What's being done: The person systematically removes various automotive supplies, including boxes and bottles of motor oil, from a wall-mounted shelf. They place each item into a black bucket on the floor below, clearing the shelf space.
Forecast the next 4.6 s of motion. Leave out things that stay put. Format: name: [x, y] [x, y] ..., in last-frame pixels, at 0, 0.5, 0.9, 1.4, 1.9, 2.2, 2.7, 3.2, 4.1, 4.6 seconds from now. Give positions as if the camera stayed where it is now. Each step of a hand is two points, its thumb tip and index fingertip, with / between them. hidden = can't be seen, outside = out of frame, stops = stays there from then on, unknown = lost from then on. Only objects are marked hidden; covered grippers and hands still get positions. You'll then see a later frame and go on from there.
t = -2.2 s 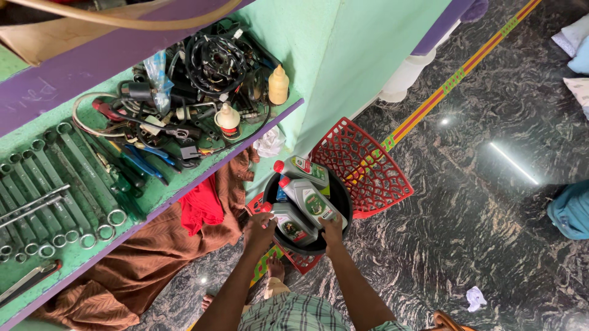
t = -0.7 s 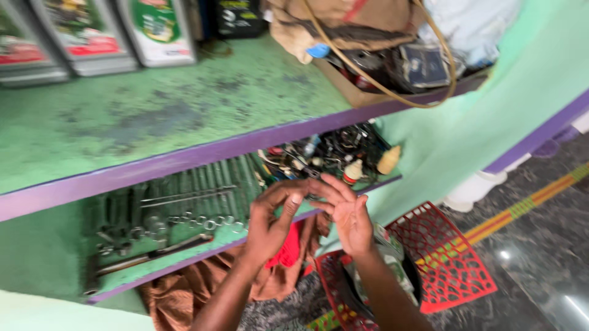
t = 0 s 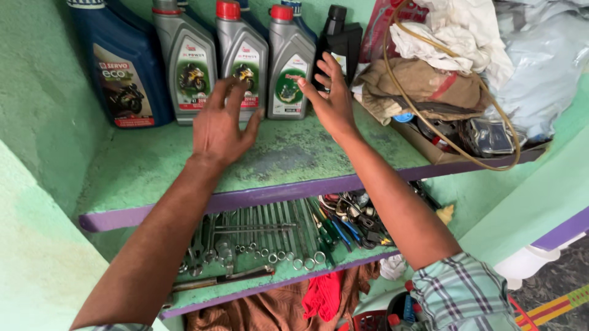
small silver oil bottle with red cap and round green label: [291, 69] [291, 69] [298, 64] [334, 89] [382, 229] [377, 242] [339, 242] [308, 222] stops
left hand: [259, 117]/[247, 80] [267, 126]/[233, 71] [259, 125]/[233, 72] [271, 111]/[252, 70] [380, 274]/[353, 225] [379, 269]/[357, 239] [354, 276]/[326, 259] [340, 289]/[323, 278] [338, 169]/[331, 163] [252, 117]/[232, 72]
right hand: [301, 82]/[327, 52] [290, 96]/[323, 64] [297, 94]/[313, 81] [350, 114]/[358, 90] [407, 250]/[406, 216] [389, 276]/[396, 243] [366, 269]/[358, 268] [343, 249]/[339, 243] [383, 179]/[370, 172] [274, 76]/[285, 48]

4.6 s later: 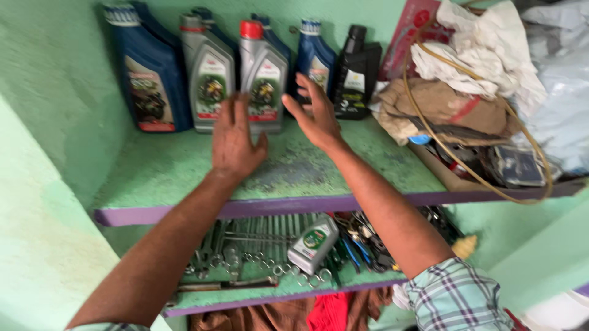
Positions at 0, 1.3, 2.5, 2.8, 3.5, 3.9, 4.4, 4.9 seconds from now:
silver oil bottle with red cap and motorcycle label: [263, 81] [290, 73] [402, 269] [384, 271] [359, 230] [346, 228] stops
left hand: [262, 136]/[246, 93] [281, 152]/[255, 87] [367, 303]/[345, 249] [385, 306]/[360, 272] [368, 303]/[348, 280] [364, 312]/[342, 290] [367, 308]/[348, 284] [376, 278]/[363, 250]
right hand: [285, 99]/[300, 73] [285, 117]/[324, 68] [402, 314]/[428, 267] [396, 309]/[405, 281] [374, 256]/[375, 257] [375, 243]/[368, 239] [381, 253]/[372, 251] [392, 254]/[384, 248]

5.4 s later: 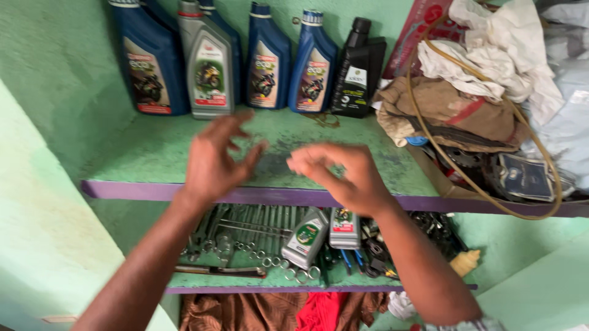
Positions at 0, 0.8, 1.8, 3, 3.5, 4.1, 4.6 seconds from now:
capless silver oil bottle with motorcycle label: [208, 66] [215, 69] [258, 80] [375, 286] [375, 270] [313, 239] [296, 221]
left hand: [262, 147]/[252, 113] [213, 129]/[176, 78] [196, 119]/[193, 81] [375, 313]/[361, 286] [363, 311]/[345, 289] [301, 262]/[291, 248] [283, 223]/[279, 211]
right hand: [306, 168]/[299, 160] [226, 94]/[243, 76] [241, 132]/[291, 69] [381, 321]/[389, 305] [384, 296]/[382, 292] [320, 262]/[323, 252] [293, 242]/[303, 227]

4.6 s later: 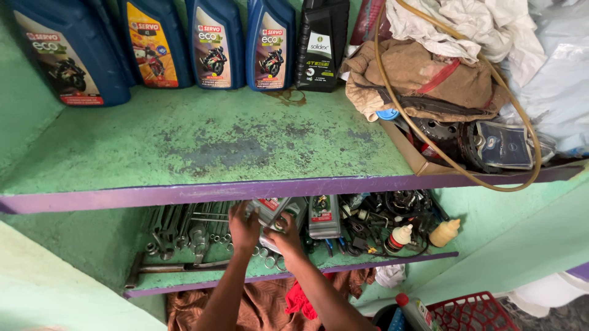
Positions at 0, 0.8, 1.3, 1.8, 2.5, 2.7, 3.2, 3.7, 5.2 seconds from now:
capless silver oil bottle with motorcycle label: [269, 208] [252, 205] stops
blue Servo eco oil bottle: [72, 53] [72, 53] [72, 53] [48, 32] [68, 39] [94, 43] [119, 73] [244, 189] [241, 266]
left hand: [254, 211]/[249, 199] [251, 219]/[251, 212] [162, 181]/[165, 169] [72, 92]/outside [74, 105]/[3, 64] [69, 98]/[8, 60] outside/[24, 83] [78, 209]/[121, 192] [233, 285]/[220, 268]
right hand: [265, 231]/[277, 213] [259, 228]/[264, 210] [190, 209]/[186, 182] [67, 88]/[83, 40] [98, 93]/[135, 50] [102, 93]/[137, 51] [102, 91]/[128, 51] [245, 220]/[263, 164] [252, 305]/[259, 287]

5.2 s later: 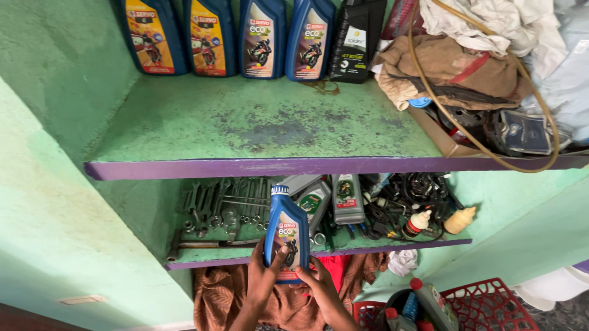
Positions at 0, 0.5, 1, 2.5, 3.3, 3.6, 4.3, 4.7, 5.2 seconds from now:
blue Servo eco oil bottle: [287, 235] [262, 208] [258, 194] [250, 202] stops
blue Servo oil bottle with yellow label: [150, 29] [150, 29] [150, 29] [150, 29] [134, 9] [122, 9] [120, 6] outside outside
left hand: [284, 249]/[268, 236] [260, 232]/[243, 226] [254, 211]/[245, 205] [159, 50]/[130, 17] [154, 50]/[121, 35] [141, 41]/[122, 35] [104, 21]/[110, 23] [121, 26]/[108, 16] [137, 27]/[138, 22]
right hand: [299, 268]/[301, 256] [272, 244]/[286, 229] [265, 222]/[265, 211] [171, 89]/[162, 63] [164, 73]/[150, 18] [162, 72]/[148, 20] [144, 69]/[170, 9] [150, 41]/outside [150, 45]/outside

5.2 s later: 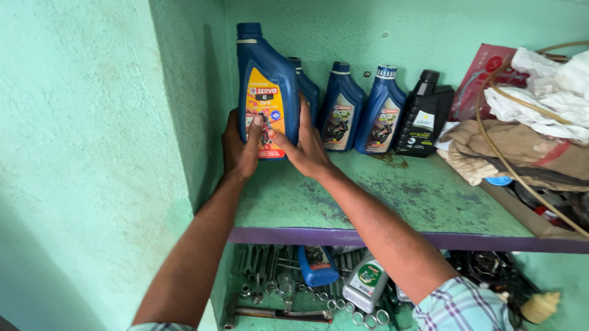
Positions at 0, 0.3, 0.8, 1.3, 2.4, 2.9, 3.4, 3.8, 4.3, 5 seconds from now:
blue Servo oil bottle with yellow label: [268, 96] [311, 118] [378, 228] [385, 307] [352, 275] [349, 255] [354, 256] stops
left hand: [260, 117]/[254, 111] [296, 139]/[288, 123] [355, 260]/[323, 206] outside/[342, 291] [352, 311]/[323, 286] [354, 323]/[333, 295] [347, 318]/[333, 299] [355, 263]/[359, 264] [308, 100]/[303, 100] [289, 124]/[263, 104]
right hand: [272, 132]/[298, 89] [302, 171]/[344, 118] [376, 273]/[391, 219] outside/[403, 303] [359, 298]/[367, 292] [364, 271]/[371, 266] [379, 280]/[379, 272] [431, 265]/[423, 257] [388, 185]/[378, 179] [302, 139]/[317, 103]

